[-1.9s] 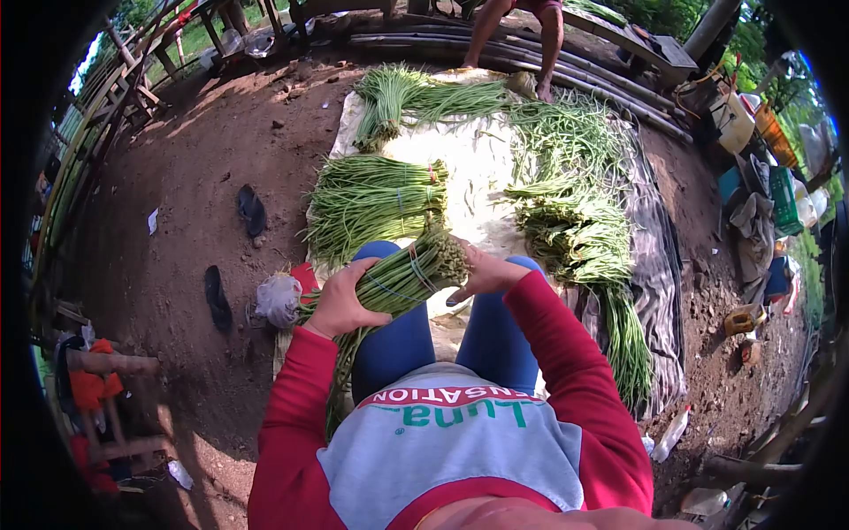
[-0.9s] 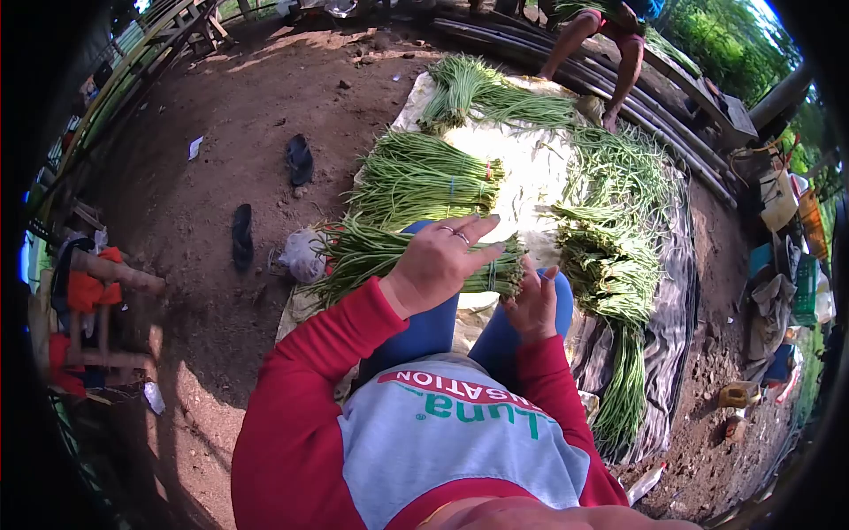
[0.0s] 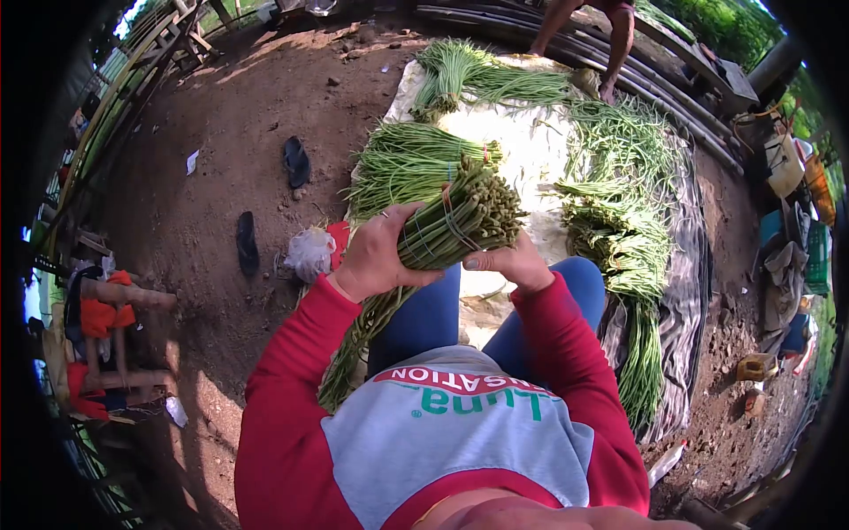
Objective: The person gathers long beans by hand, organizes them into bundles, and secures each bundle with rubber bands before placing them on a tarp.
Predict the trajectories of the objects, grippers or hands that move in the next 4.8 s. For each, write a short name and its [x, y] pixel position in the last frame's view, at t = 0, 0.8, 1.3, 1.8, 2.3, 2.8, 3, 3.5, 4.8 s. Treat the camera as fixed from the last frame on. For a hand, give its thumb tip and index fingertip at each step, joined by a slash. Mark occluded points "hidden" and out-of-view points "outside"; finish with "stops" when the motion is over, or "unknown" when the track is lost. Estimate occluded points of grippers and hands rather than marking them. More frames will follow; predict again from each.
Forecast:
thick banded bundle of long beans: [422, 241] [588, 184] [463, 161] [397, 94] [435, 157] [421, 161] stops
small handful of loose long beans: hidden hidden hidden hidden hidden [349, 348] [349, 348] [356, 368] [524, 204]
left hand: [439, 277]/[424, 199] [558, 244]/[548, 196] [530, 216]/[500, 148] [446, 110]/[425, 60] [456, 186]/[465, 148] [335, 341]/[323, 331] [353, 368]/[327, 349] [361, 353]/[352, 343] [530, 225]/[541, 221]
right hand: [466, 264]/[467, 184] [632, 176]/[664, 93] [530, 233]/[596, 133] [563, 244]/[582, 202] [559, 253]/[567, 214] [562, 264]/[566, 234] [545, 263]/[546, 235] [502, 268]/[498, 241] [528, 203]/[526, 180]

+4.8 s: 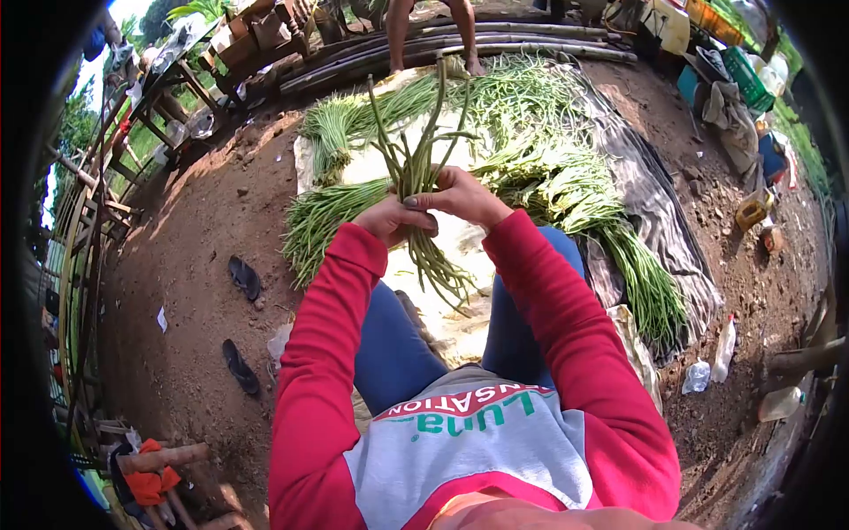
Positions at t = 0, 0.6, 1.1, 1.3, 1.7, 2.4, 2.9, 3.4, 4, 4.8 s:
small handful of loose long beans: [417, 205] [458, 198] [445, 209] [444, 209] [447, 199] [459, 196] [467, 194] [450, 197] [450, 196] [456, 189]
left hand: [425, 220]/[435, 211] [410, 164]/[413, 154] [394, 150]/[404, 150] [381, 143]/[393, 145] [421, 175]/[421, 175] [441, 198]/[440, 194] [380, 156]/[382, 156] [440, 175]/[439, 181] [446, 173]/[441, 167] [381, 148]/[395, 154]
right hand: [408, 203]/[400, 185] [440, 184]/[439, 182] [429, 197]/[428, 198] [440, 180]/[436, 181] [446, 164]/[433, 166] [471, 155]/[461, 162] [476, 153]/[466, 161] [449, 158]/[444, 163] [448, 159]/[444, 161] [451, 157]/[450, 158]

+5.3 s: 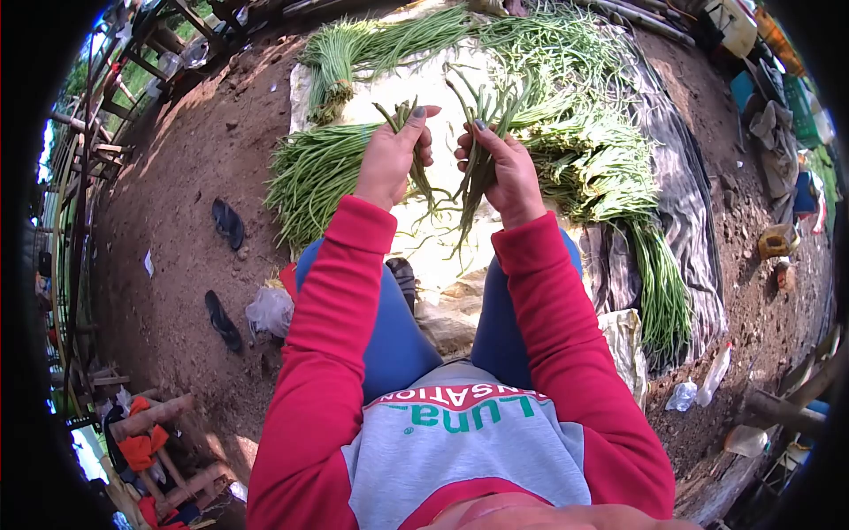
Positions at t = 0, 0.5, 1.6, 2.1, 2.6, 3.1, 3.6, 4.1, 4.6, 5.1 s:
small handful of loose long beans: [471, 166] [451, 163] [429, 169] [433, 177] [423, 162] [411, 163] [434, 184] [361, 190] [309, 230] [280, 236]
left hand: [423, 109]/[435, 109] [444, 126]/[447, 130] [406, 105]/[423, 105] [445, 129]/[451, 129] [434, 124]/[441, 121] [398, 105]/[417, 114] [451, 141]/[465, 154] [280, 111]/[294, 147] [186, 198]/[199, 203] [204, 189]/[214, 191]
right hand: [481, 125]/[470, 127] [468, 131]/[455, 132] [467, 129]/[450, 127] [474, 122]/[463, 141] [456, 147]/[445, 153] [429, 172]/[437, 192] [456, 140]/[449, 121] [402, 251]/[395, 235] [430, 292]/[421, 281] [439, 240]/[423, 210]

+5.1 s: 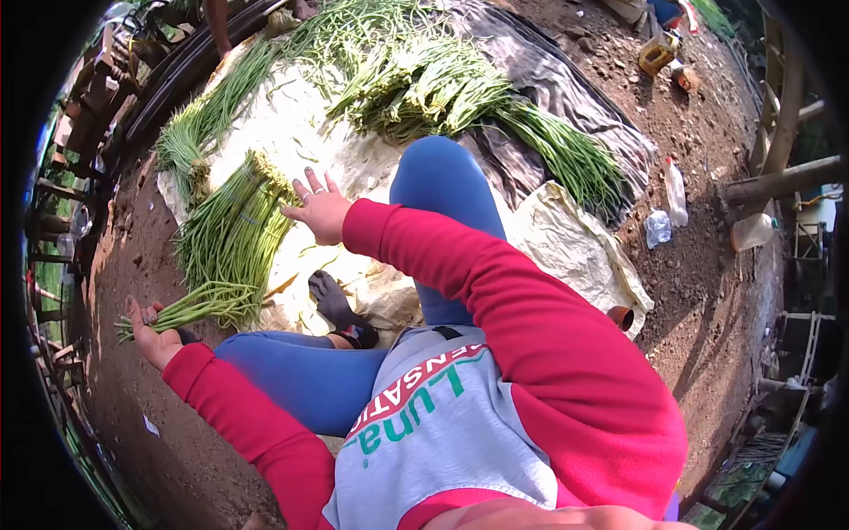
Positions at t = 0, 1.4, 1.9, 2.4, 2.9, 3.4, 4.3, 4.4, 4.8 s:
small handful of loose long beans: [199, 306] [234, 283] [229, 258] [222, 334] [274, 362] [234, 392] stops
left hand: [126, 302]/[134, 301] [149, 260]/[150, 256] [168, 223]/[168, 216] [158, 319]/[168, 313] [274, 355]/[287, 350] [223, 389]/[233, 381] [228, 381]/[226, 375] stops
right hand: [313, 226]/[287, 211] [562, 207]/[563, 212] [573, 264]/[579, 267] [511, 164]/[508, 158] [261, 172]/[258, 168] [196, 306]/[197, 305] [220, 320]/[222, 316] [219, 320]/[221, 316] [228, 309]/[230, 307]

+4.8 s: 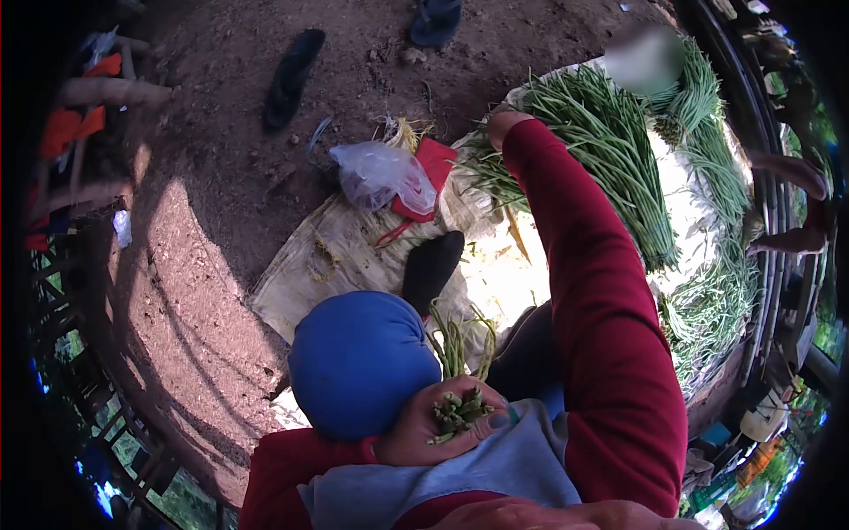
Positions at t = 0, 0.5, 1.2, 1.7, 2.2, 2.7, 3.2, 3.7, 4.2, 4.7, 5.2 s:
small handful of loose long beans: [459, 388] [462, 388] [465, 387] [477, 393] [489, 399] [513, 417] [522, 454] [511, 455] [554, 483] [608, 443] [637, 410]
right hand: [497, 137]/[497, 135] [499, 140]/[496, 139] [485, 140]/[487, 137] [480, 140]/[478, 141] [478, 144]/[477, 147] [502, 141]/[495, 124] [525, 471]/[519, 432] [525, 456]/[520, 430] [631, 480]/[613, 463] [668, 439]/[664, 428] [590, 444]/[650, 353]

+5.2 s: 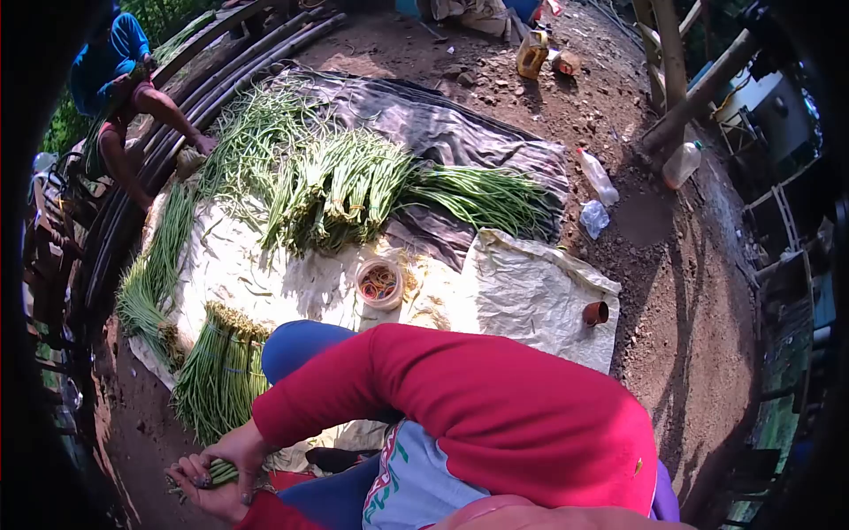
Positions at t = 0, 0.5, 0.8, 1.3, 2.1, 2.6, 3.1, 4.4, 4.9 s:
small handful of loose long beans: [219, 473] [228, 455] [220, 484] [259, 521] [289, 522] outside outside [393, 507] hidden
left hand: [176, 471]/[191, 476] [188, 439]/[192, 435] [173, 485]/[175, 476] outside outside outside outside [352, 479]/[351, 481] [320, 479]/[317, 477]
right hand: [245, 494]/[210, 458] [255, 477]/[226, 457] [259, 490]/[249, 481] [298, 485]/[288, 483] [290, 413]/[278, 418] [283, 425]/[261, 417] [268, 406]/[245, 397] [345, 405]/[325, 401] [312, 443]/[303, 432]

